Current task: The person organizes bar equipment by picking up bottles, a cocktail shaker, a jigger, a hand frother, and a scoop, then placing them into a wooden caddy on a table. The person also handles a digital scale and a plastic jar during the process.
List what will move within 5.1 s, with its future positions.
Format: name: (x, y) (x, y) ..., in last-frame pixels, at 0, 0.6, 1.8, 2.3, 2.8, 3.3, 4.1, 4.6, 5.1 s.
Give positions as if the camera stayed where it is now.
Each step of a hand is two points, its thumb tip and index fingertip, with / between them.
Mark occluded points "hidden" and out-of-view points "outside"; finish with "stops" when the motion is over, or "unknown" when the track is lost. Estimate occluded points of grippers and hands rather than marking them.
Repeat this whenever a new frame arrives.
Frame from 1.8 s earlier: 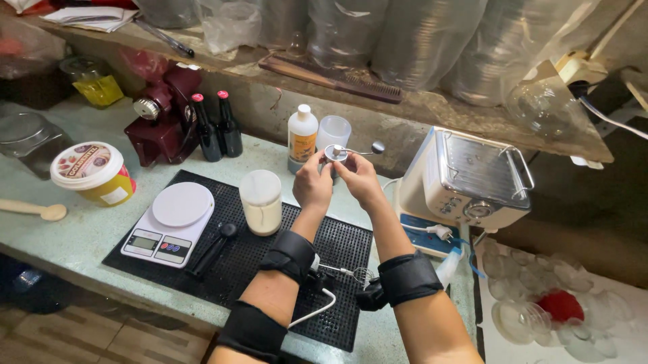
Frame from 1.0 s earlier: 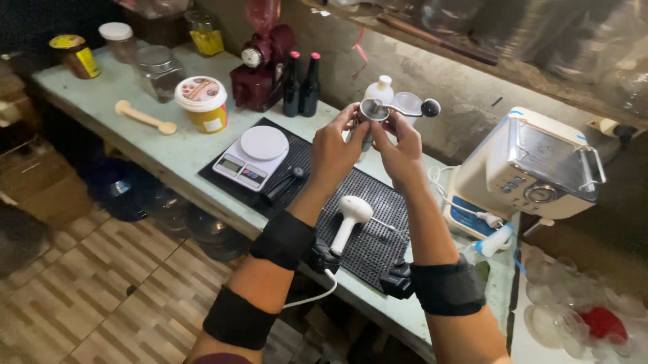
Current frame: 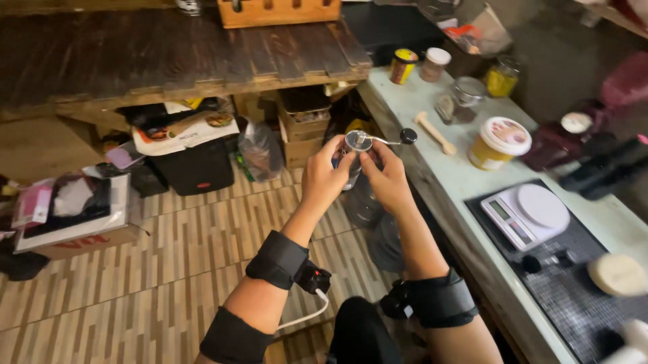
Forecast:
steel hand-crank coffee grinder: (355, 151) (318, 64) outside outside outside outside outside outside hidden
left hand: (354, 153)/(348, 138) (315, 64)/(307, 53) outside outside outside outside outside outside (378, 31)/(368, 42)
right hand: (361, 157)/(361, 142) (322, 71)/(320, 62) outside outside outside outside outside (339, 5)/(341, 8) (413, 84)/(417, 89)

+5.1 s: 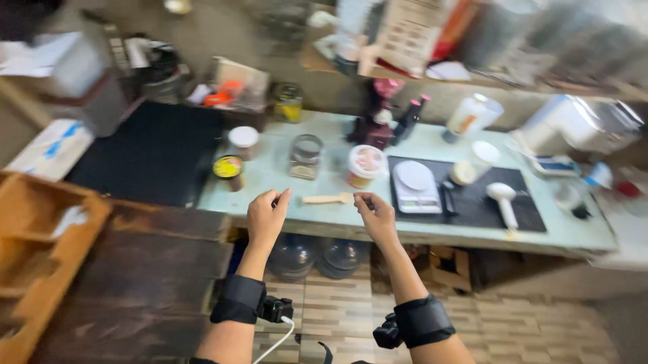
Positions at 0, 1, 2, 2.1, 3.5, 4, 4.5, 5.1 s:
white electric hand frother: (503, 198) (503, 198) (503, 198) (503, 198) (503, 196) (508, 187) (482, 200) (386, 276)
left hand: (288, 191)/(280, 202) (484, 171)/(469, 178) (524, 183)/(507, 189) (528, 187)/(510, 194) (514, 201)/(505, 205) (513, 197)/(506, 198) (495, 212)/(487, 210) (401, 290)/(393, 285)
right hand: (356, 198)/(355, 195) (525, 205)/(523, 203) (568, 209)/(565, 206) (572, 212)/(570, 209) (522, 202)/(518, 202) (532, 198)/(530, 197) (507, 216)/(504, 209) (414, 292)/(408, 283)

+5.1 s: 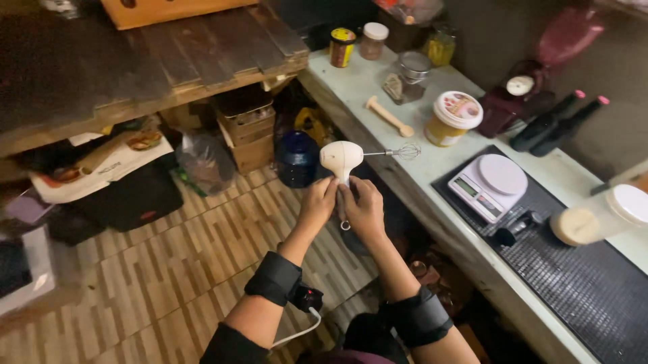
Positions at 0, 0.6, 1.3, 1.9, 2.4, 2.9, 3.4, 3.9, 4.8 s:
white electric hand frother: (341, 166) (273, 112) (257, 30) (214, 16) (209, 21) (211, 28) (212, 30) (207, 29) (207, 29)
left hand: (338, 180)/(340, 179) (270, 122)/(271, 121) (256, 27)/(258, 36) (210, 7)/(212, 16) (205, 14)/(205, 22) (205, 17)/(206, 25) (206, 15)/(206, 24) outside/(199, 6) outside
right hand: (343, 186)/(348, 177) (273, 122)/(276, 114) (261, 29)/(263, 24) (211, 1)/(216, 1) outside/(207, 3) (202, 7)/(210, 10) (205, 9)/(212, 12) outside (367, 11)/(373, 21)

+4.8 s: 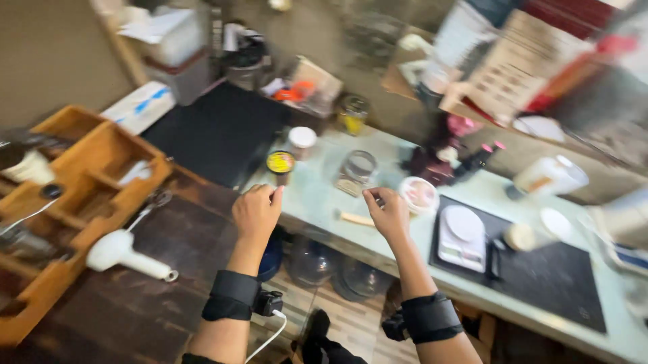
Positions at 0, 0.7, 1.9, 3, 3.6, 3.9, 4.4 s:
cream plastic scoop with tamper end: (355, 218) hidden (359, 227) (357, 225) (323, 184) (283, 183) (221, 197)
left hand: (283, 189)/(270, 198) (420, 206)/(405, 211) (352, 200)/(345, 197) (345, 212)/(337, 207) (306, 191)/(301, 183) (275, 207)/(266, 202) (222, 225)/(212, 232)
right hand: (365, 193)/(369, 194) (495, 234)/(497, 237) (383, 209)/(387, 207) (388, 217)/(389, 213) (357, 166)/(358, 163) (307, 156)/(307, 150) (221, 190)/(218, 190)

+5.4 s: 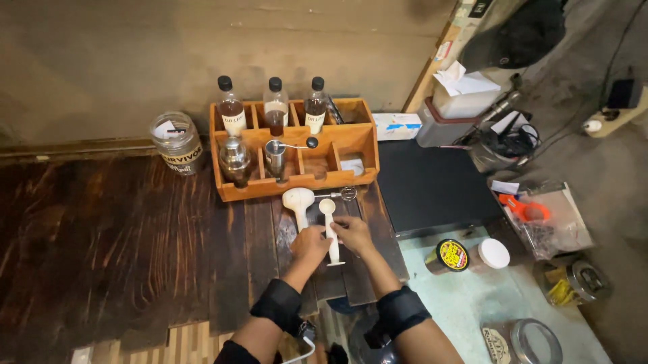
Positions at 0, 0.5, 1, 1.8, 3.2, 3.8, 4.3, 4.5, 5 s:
cream plastic scoop with tamper end: (331, 232) (334, 230) (328, 226) (327, 221) (322, 220) stops
left hand: (331, 239)/(325, 229) (334, 233)/(327, 229) (327, 229)/(324, 224) (328, 230)/(323, 224) (407, 244)/(388, 244) outside outside outside outside
right hand: (331, 224)/(332, 220) (333, 222)/(334, 218) (328, 218)/(329, 215) (327, 212)/(330, 207) (474, 289)/(476, 295) outside outside outside outside

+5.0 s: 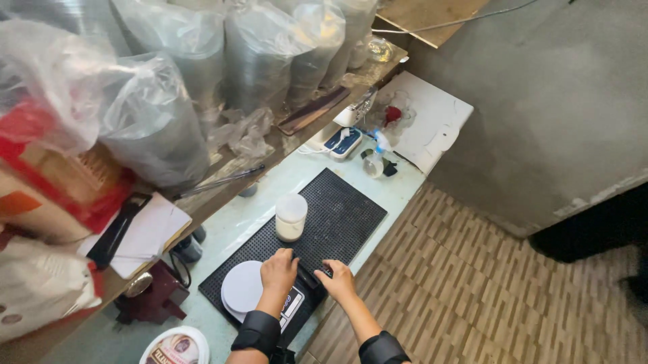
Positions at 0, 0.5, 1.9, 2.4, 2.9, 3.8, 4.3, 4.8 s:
black plastic scoop with tamper end: (307, 275) (311, 271) (271, 284) outside outside outside outside outside
left hand: (298, 257)/(291, 255) (301, 264)/(295, 260) (250, 298)/(227, 288) outside outside unknown
right hand: (315, 271)/(323, 261) (310, 275)/(316, 270) (293, 269)/(292, 258) outside outside outside outside outside

